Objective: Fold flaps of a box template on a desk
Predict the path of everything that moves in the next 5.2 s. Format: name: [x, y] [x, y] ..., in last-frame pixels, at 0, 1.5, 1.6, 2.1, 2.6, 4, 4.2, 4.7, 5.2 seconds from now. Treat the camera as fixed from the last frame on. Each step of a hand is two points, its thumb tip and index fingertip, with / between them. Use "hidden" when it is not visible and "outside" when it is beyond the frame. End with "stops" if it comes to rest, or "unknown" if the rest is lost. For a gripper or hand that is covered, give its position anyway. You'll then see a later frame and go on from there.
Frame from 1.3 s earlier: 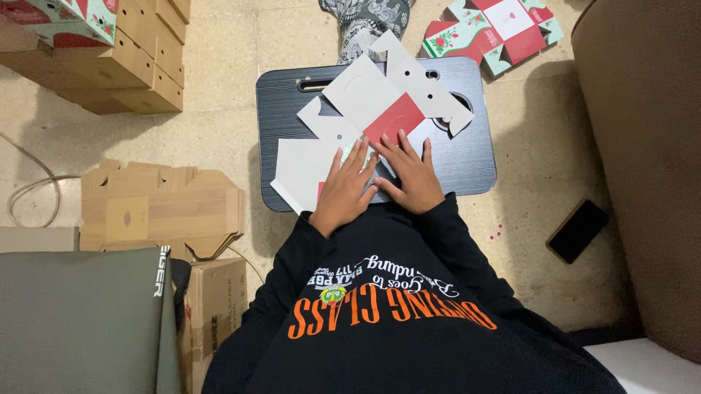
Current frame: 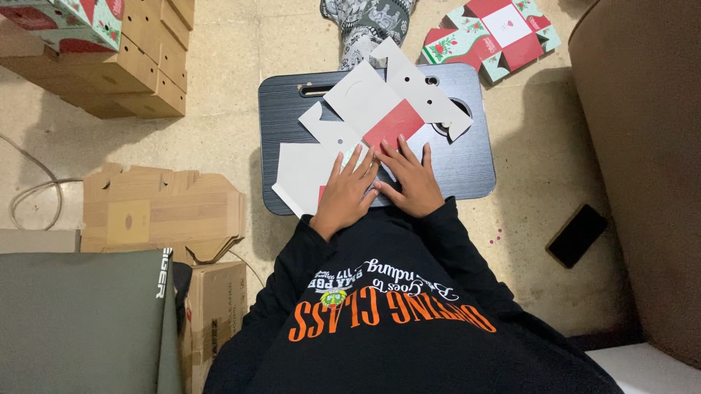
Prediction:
right hand: [376, 186]/[378, 153] [376, 186]/[377, 153] [376, 186]/[377, 153] [376, 186]/[376, 154] [376, 186]/[376, 154] [378, 192]/[379, 154] [379, 193]/[383, 154] [389, 177]/[393, 146] [391, 175]/[392, 146]

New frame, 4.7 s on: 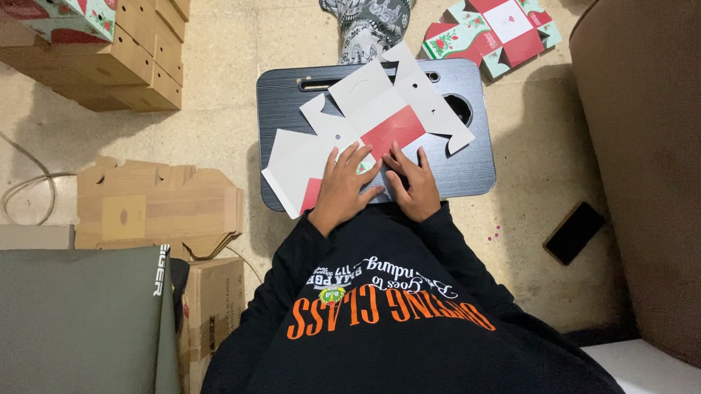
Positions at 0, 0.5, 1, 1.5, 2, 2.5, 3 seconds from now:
right hand: [389, 174]/[394, 142] [391, 172]/[393, 142] [394, 172]/[392, 146] [396, 169]/[389, 150] [420, 149]/[416, 129] [431, 144]/[429, 122] [411, 162]/[408, 137]

